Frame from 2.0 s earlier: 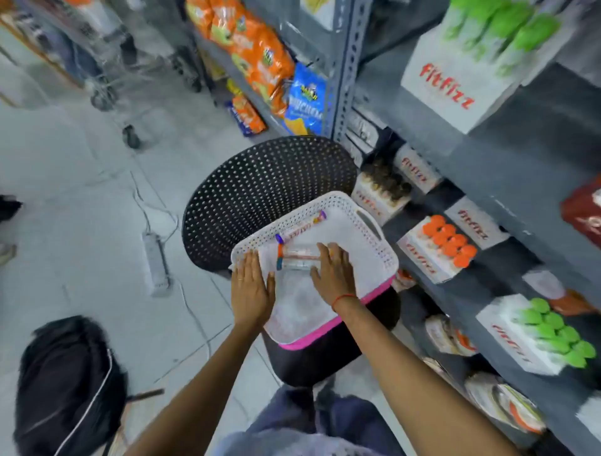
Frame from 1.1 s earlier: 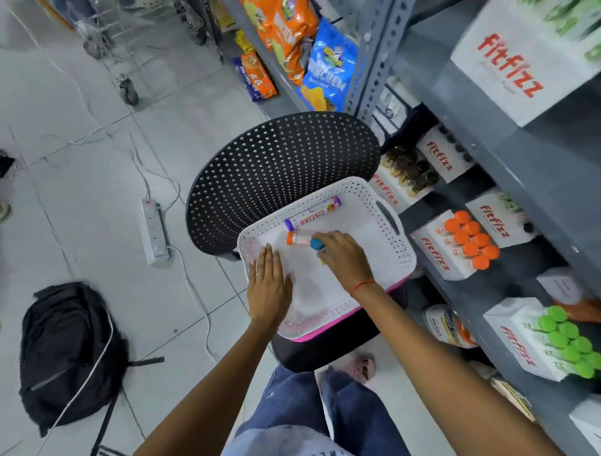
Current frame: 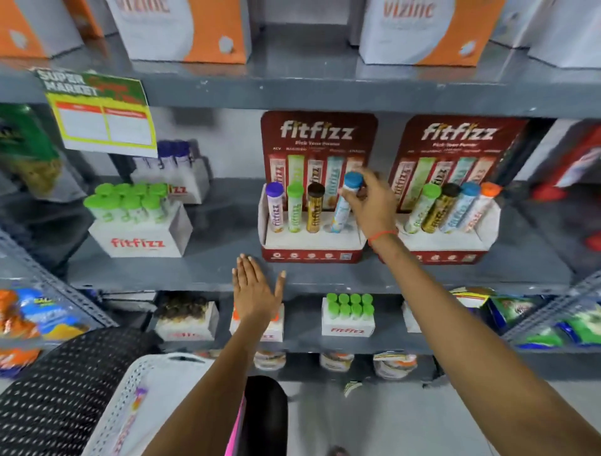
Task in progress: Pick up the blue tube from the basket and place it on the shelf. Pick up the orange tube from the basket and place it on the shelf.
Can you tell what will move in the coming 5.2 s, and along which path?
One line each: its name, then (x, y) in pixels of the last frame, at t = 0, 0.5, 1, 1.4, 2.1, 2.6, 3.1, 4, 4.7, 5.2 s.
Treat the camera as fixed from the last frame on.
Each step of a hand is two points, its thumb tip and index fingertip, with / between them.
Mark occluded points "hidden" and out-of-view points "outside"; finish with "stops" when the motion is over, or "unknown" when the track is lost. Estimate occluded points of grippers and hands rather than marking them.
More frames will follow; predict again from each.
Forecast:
blue-capped tube: (346, 202) (335, 203) (333, 208) (334, 208) hidden hidden hidden (332, 208) stops
orange-capped tube: (144, 450) (144, 450) (144, 450) (144, 450) (144, 450) (144, 450) (162, 441) (236, 326) (420, 231) (403, 200)
left hand: (281, 274)/(247, 258) (284, 274)/(249, 255) (285, 274)/(250, 254) (285, 273)/(250, 253) (271, 277)/(239, 257) outside outside (198, 341)/(176, 319) (315, 294)/(305, 285) (317, 292)/(306, 273)
right hand: (342, 193)/(355, 174) (328, 191)/(343, 177) (333, 198)/(337, 182) (335, 201)/(332, 177) (319, 198)/(321, 179) (150, 412)/(140, 392) outside (227, 329)/(228, 302) (418, 219)/(434, 215) (404, 189)/(417, 175)

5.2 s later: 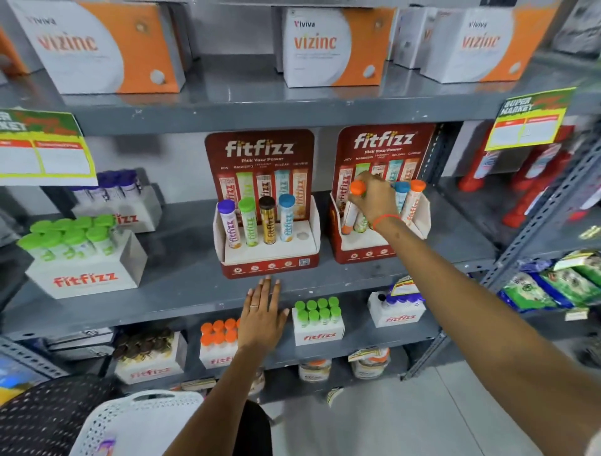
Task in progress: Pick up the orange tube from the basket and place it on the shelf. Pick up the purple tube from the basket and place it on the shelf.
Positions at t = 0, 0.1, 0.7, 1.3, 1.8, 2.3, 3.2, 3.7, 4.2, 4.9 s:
orange-capped tube: (352, 207) (351, 210) (353, 214) (318, 185) (309, 213) (310, 218) stops
purple-capped tube: (105, 448) (105, 448) (105, 448) (105, 448) (105, 448) (105, 448) (105, 448) (105, 448) outside outside
left hand: (285, 302)/(273, 287) (287, 306)/(275, 287) (293, 310)/(279, 280) (292, 310)/(279, 281) (293, 307)/(278, 279) (294, 310)/(280, 279) (295, 309)/(281, 280) (179, 362)/(158, 345) outside outside
right hand: (350, 196)/(360, 183) (347, 200)/(358, 186) (349, 200)/(359, 193) (317, 165)/(326, 166) (306, 196)/(312, 187) (312, 206)/(304, 196) (317, 208)/(305, 191) (185, 313)/(178, 290) outside outside

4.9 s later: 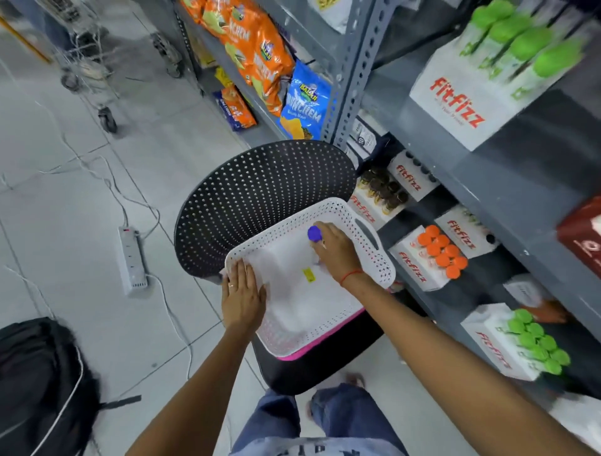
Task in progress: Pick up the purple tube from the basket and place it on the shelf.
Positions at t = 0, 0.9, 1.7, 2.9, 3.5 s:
purple-capped tube: (317, 244) outside outside outside outside
left hand: (263, 282)/(244, 263) outside/(596, 305) outside outside/(597, 309) outside
right hand: (313, 244)/(315, 228) outside outside outside outside

